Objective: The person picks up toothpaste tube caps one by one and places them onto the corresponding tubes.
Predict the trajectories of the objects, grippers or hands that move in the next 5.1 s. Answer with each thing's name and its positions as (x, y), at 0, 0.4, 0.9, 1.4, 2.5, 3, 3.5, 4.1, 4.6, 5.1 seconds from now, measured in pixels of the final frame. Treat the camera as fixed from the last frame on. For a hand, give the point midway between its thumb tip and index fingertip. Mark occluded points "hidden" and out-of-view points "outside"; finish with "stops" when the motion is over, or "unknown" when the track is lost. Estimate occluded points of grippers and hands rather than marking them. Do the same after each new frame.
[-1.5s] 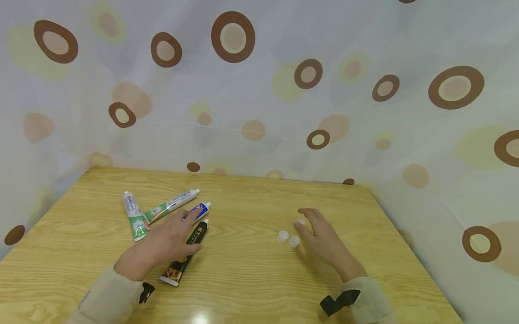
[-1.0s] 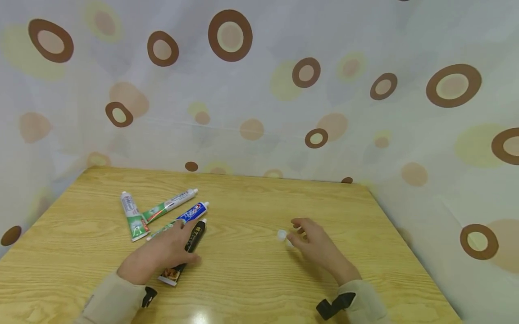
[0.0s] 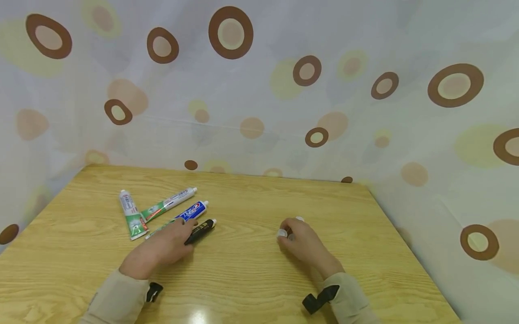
black toothpaste tube: (195, 235) (205, 220) (218, 211) (227, 198) (235, 208) stops
wide white toothpaste cap: (282, 234) (285, 224) (285, 216) (275, 202) (269, 206) (270, 205) (271, 212) stops
left hand: (204, 231) (212, 218) (225, 208) (234, 200) (242, 209) stops
right hand: (284, 232) (287, 222) (282, 213) (278, 198) (272, 202) stops

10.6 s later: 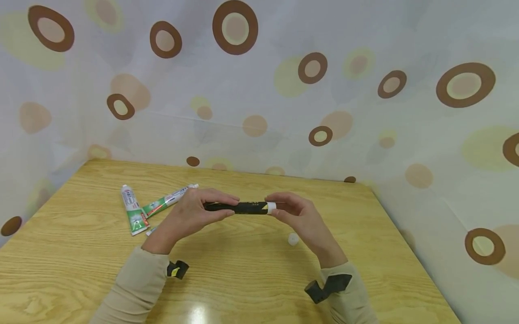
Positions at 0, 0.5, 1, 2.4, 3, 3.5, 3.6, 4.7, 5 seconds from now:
black toothpaste tube: (236, 208) (237, 208) (237, 209) (237, 209) (244, 203) (247, 207) (248, 207) (245, 214) (242, 215)

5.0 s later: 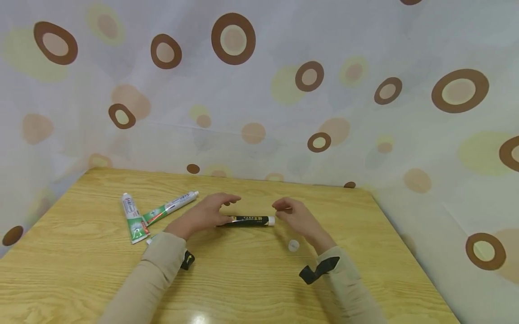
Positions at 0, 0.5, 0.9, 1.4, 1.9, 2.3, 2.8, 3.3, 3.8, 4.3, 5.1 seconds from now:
blue, white and green toothpaste tube: (150, 240) (150, 240) (150, 240) (188, 225) (186, 226) (189, 225) (187, 220) (186, 217) (187, 209) (196, 210) (227, 213)
small white toothpaste cap: hidden hidden hidden hidden (316, 242) (316, 242) (316, 242) (316, 239) (309, 225) (305, 218) (291, 213)
left hand: (244, 207) (222, 202) (208, 209) (199, 220) (194, 223) (195, 221) (197, 212) (200, 212) (200, 206) (210, 204) (232, 206)
right hand: (280, 208) (287, 210) (295, 220) (293, 227) (309, 220) (314, 231) (317, 240) (317, 235) (311, 221) (304, 214) (293, 208)

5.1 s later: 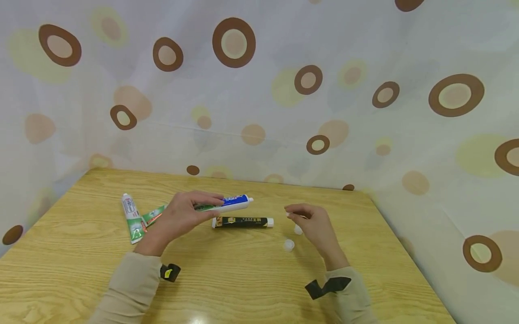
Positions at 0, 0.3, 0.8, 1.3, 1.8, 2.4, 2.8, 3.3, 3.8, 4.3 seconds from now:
blue, white and green toothpaste tube: (221, 204) (229, 209) (232, 215) (233, 216) (235, 216) (234, 217) (233, 219) stops
small white toothpaste cap: (289, 214) (284, 211) (277, 213) (271, 213) (269, 214) (268, 214) (267, 218) stops
left hand: (230, 207) (235, 212) (236, 216) (238, 216) (239, 218) stops
right hand: (292, 209) (287, 207) (281, 209) (276, 210) (275, 210) (274, 209) (272, 212) stops

